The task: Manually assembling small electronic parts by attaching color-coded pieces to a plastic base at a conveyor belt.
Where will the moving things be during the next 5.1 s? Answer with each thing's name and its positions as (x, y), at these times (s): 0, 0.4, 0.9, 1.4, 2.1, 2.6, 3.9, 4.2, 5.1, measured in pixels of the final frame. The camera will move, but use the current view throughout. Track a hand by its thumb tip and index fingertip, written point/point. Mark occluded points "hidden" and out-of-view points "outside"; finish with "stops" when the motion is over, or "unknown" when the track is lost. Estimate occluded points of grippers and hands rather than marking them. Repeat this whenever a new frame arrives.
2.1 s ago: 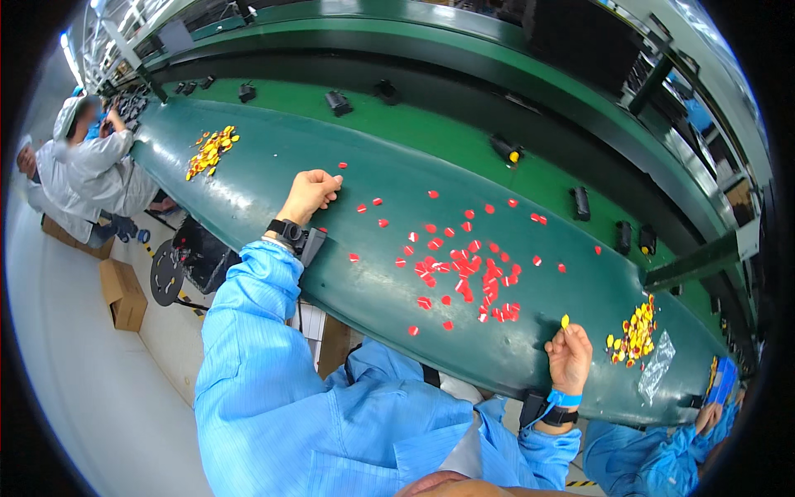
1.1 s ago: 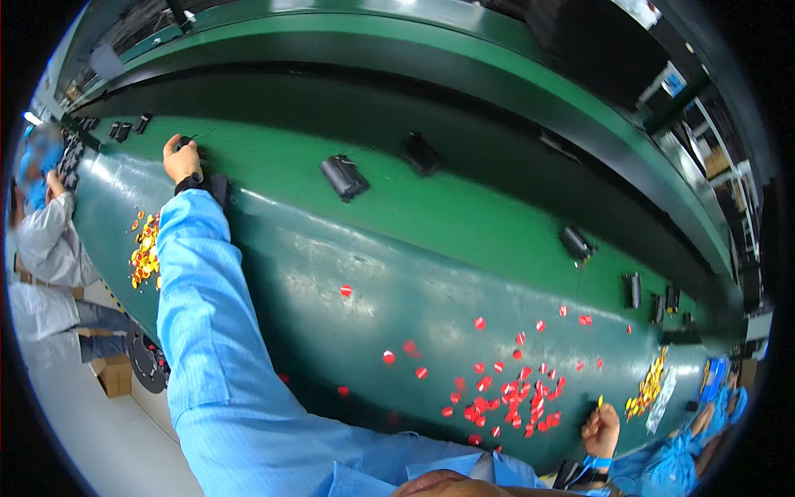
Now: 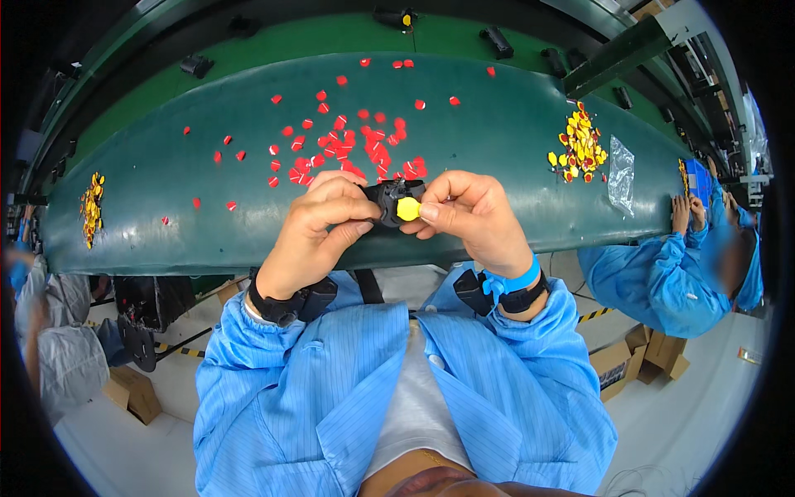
black plastic housing: (395, 201) (399, 214) (382, 227) (383, 233) (364, 184) (146, 77) (199, 65) stops
yellow round cap: (407, 209) (404, 226) (382, 242) (383, 248) hidden hidden (206, 69) stops
pile of red backing discs: (348, 149) (348, 149) (348, 149) (348, 149) (348, 149) (348, 149) (348, 149) (351, 151) (355, 164)
left hand: (367, 226)/(376, 216) (372, 237)/(379, 226) (387, 244)/(378, 239) (384, 244)/(378, 232) (368, 216)/(358, 209) (161, 82)/(158, 76) (253, 169)/(230, 122) (262, 167)/(248, 121) (351, 146)/(355, 112)
right hand: (423, 207)/(421, 208) (420, 220)/(421, 221) (403, 232)/(408, 236) (404, 249)/(407, 248) (382, 232)/(388, 222) (504, 194)/(503, 190) (391, 118)/(404, 76) (361, 100)/(380, 59) (339, 144)/(333, 98)

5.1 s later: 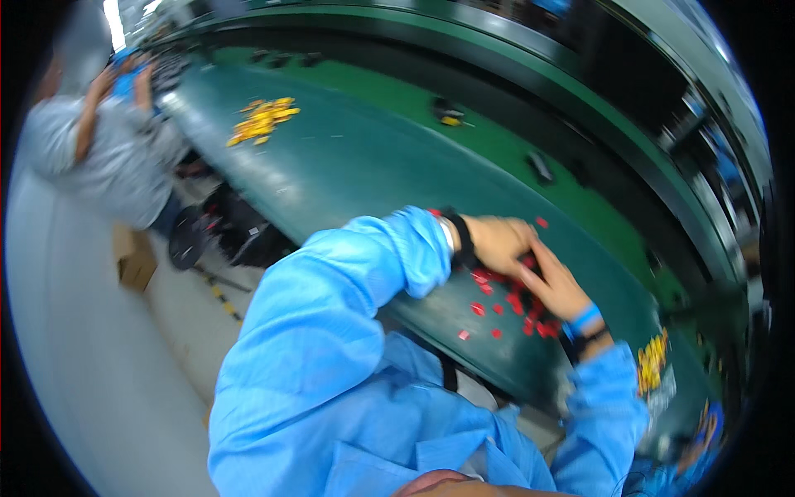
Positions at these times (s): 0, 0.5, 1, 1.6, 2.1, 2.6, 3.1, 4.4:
pile of red backing discs: (515, 292) (511, 272) (508, 273) (480, 269) (517, 296) (487, 268) (492, 270) (504, 282)
left hand: (526, 279)/(537, 254) (413, 290)/(436, 211) (428, 275)/(450, 215) (436, 287)/(456, 229) (486, 323)/(519, 266) (453, 272)/(450, 212) (419, 298)/(418, 217) (448, 245)/(457, 184)
right hand: (522, 273)/(532, 233) (532, 354)/(574, 292) (540, 270)/(577, 240) (474, 285)/(490, 240) (513, 333)/(544, 283) (507, 286)/(525, 237) (499, 317)/(533, 269) (517, 327)/(560, 303)

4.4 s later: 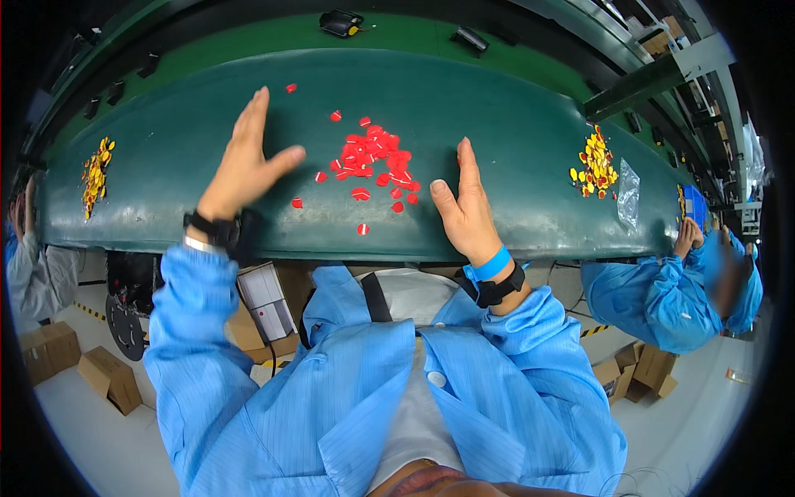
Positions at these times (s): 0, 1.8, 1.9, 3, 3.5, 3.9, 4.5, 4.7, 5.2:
pile of red backing discs: (375, 157) (381, 163) (380, 163) (356, 166) (348, 169) (359, 169) (371, 175) (390, 198) (397, 174)
left hand: (296, 156)/(270, 93) (388, 226)/(356, 133) (377, 234)/(359, 136) (308, 151)/(305, 126) (314, 168)/(294, 128) (314, 164)/(321, 115) (374, 204)/(346, 122) (406, 232)/(400, 136) (413, 207)/(424, 163)
right hand: (417, 194)/(454, 145) (464, 153)/(441, 128) (473, 161)/(452, 136) (350, 212)/(380, 125) (351, 153)/(363, 106) (407, 151)/(415, 114) (450, 164)/(445, 143) (414, 168)/(412, 136) (470, 161)/(454, 139)

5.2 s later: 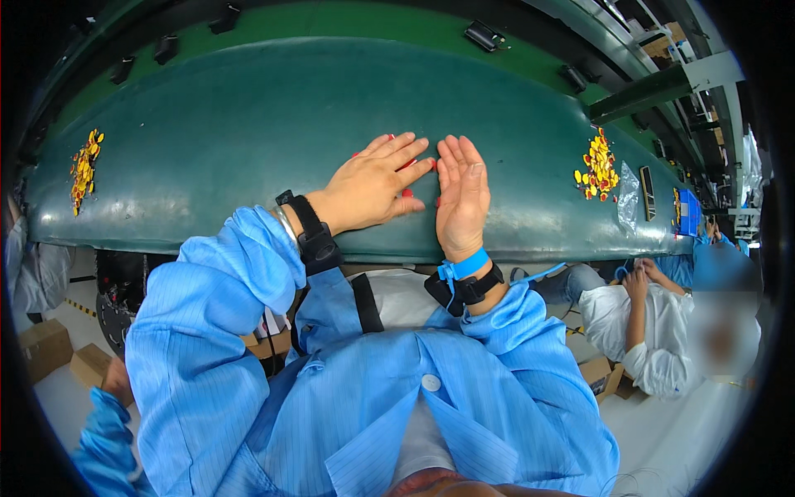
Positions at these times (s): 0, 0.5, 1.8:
pile of red backing discs: (402, 171) (366, 180) (169, 162)
left hand: (417, 207)/(431, 161) (365, 199)/(384, 182) (167, 175)/(164, 148)
right hand: (481, 162)/(463, 138) (437, 183)/(454, 148) (171, 181)/(164, 136)

